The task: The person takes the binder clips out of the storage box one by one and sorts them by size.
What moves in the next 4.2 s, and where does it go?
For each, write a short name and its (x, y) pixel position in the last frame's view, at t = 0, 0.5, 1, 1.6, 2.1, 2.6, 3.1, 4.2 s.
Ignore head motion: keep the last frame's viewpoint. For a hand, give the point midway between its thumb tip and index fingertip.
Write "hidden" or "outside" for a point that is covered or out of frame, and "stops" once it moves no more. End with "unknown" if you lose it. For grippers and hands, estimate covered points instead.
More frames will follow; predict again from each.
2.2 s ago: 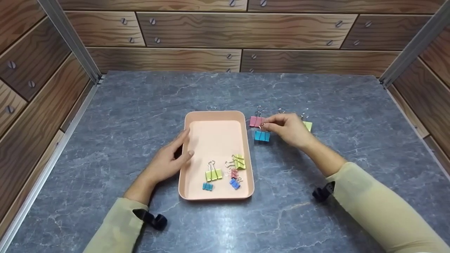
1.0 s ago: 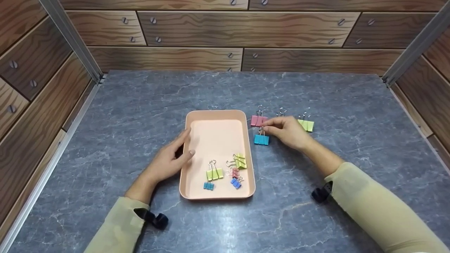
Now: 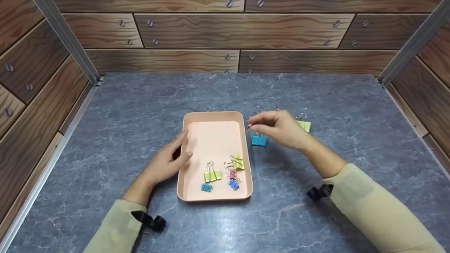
medium yellow-green binder clip: (238, 162) (238, 162) (238, 162) (238, 162) (238, 165) (237, 166) (233, 159) (270, 131)
right hand: (255, 130) (239, 143) (235, 154) (236, 161) (236, 162) (236, 163) (235, 154) (275, 125)

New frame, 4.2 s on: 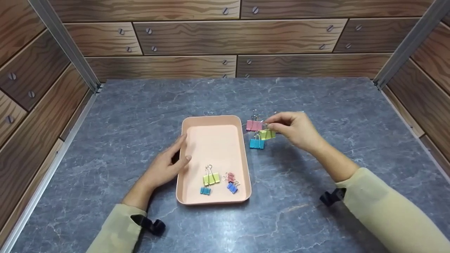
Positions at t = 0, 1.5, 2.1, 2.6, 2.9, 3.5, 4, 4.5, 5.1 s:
medium yellow-green binder clip: (267, 134) (279, 144) stops
right hand: (272, 128) (283, 137) (283, 138) (283, 138) (283, 138) (279, 128) (246, 134) (222, 151) (214, 165)

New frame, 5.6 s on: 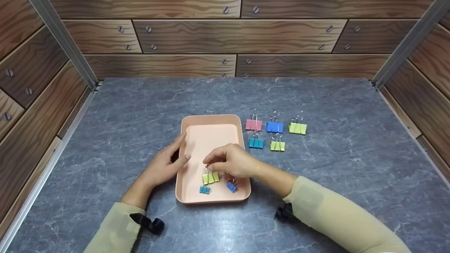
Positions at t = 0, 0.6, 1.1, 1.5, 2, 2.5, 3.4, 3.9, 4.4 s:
medium yellow-green binder clip: (210, 178) (211, 177) (210, 176) (210, 174) (214, 164) (245, 147) (291, 139) (298, 143) (298, 146)
right hand: (214, 168) (214, 169) (213, 168) (213, 166) (218, 155) (249, 139) (296, 132) (304, 134) (305, 137)

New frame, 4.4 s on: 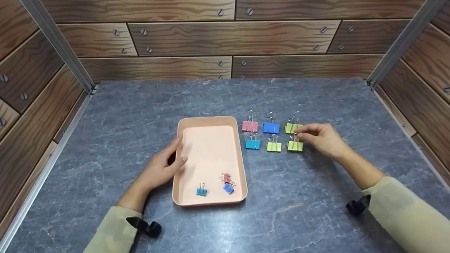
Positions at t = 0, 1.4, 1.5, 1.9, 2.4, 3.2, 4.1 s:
right hand: (301, 137) (301, 137) (302, 136) (303, 127) (276, 127) (221, 155) (206, 181)

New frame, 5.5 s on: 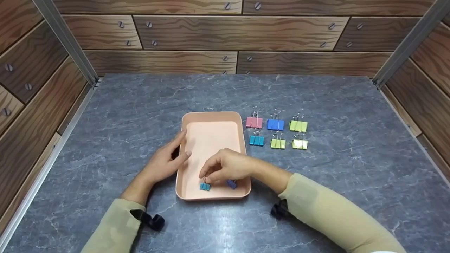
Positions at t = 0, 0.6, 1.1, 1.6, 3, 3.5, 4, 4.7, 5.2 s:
small teal binder clip: (205, 186) (205, 184) (217, 165) (251, 148) (258, 163) stops
right hand: (211, 183) (211, 179) (223, 160) (255, 145) (262, 158) (263, 159) (265, 157) (246, 150) (230, 159)

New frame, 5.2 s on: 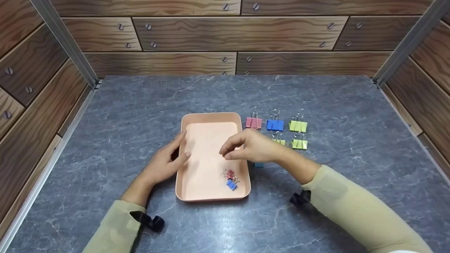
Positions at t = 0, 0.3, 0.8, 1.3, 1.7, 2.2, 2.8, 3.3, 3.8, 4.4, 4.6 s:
small pink binder clip: (231, 174) (231, 174) (231, 174) (231, 174) (231, 174) (230, 175) (230, 176) (227, 175) (225, 160) (253, 144) (265, 143)
right hand: (230, 160) (228, 165) (229, 173) (230, 175) (231, 176) (232, 176) (232, 176) (230, 173) (230, 157) (259, 141) (270, 140)

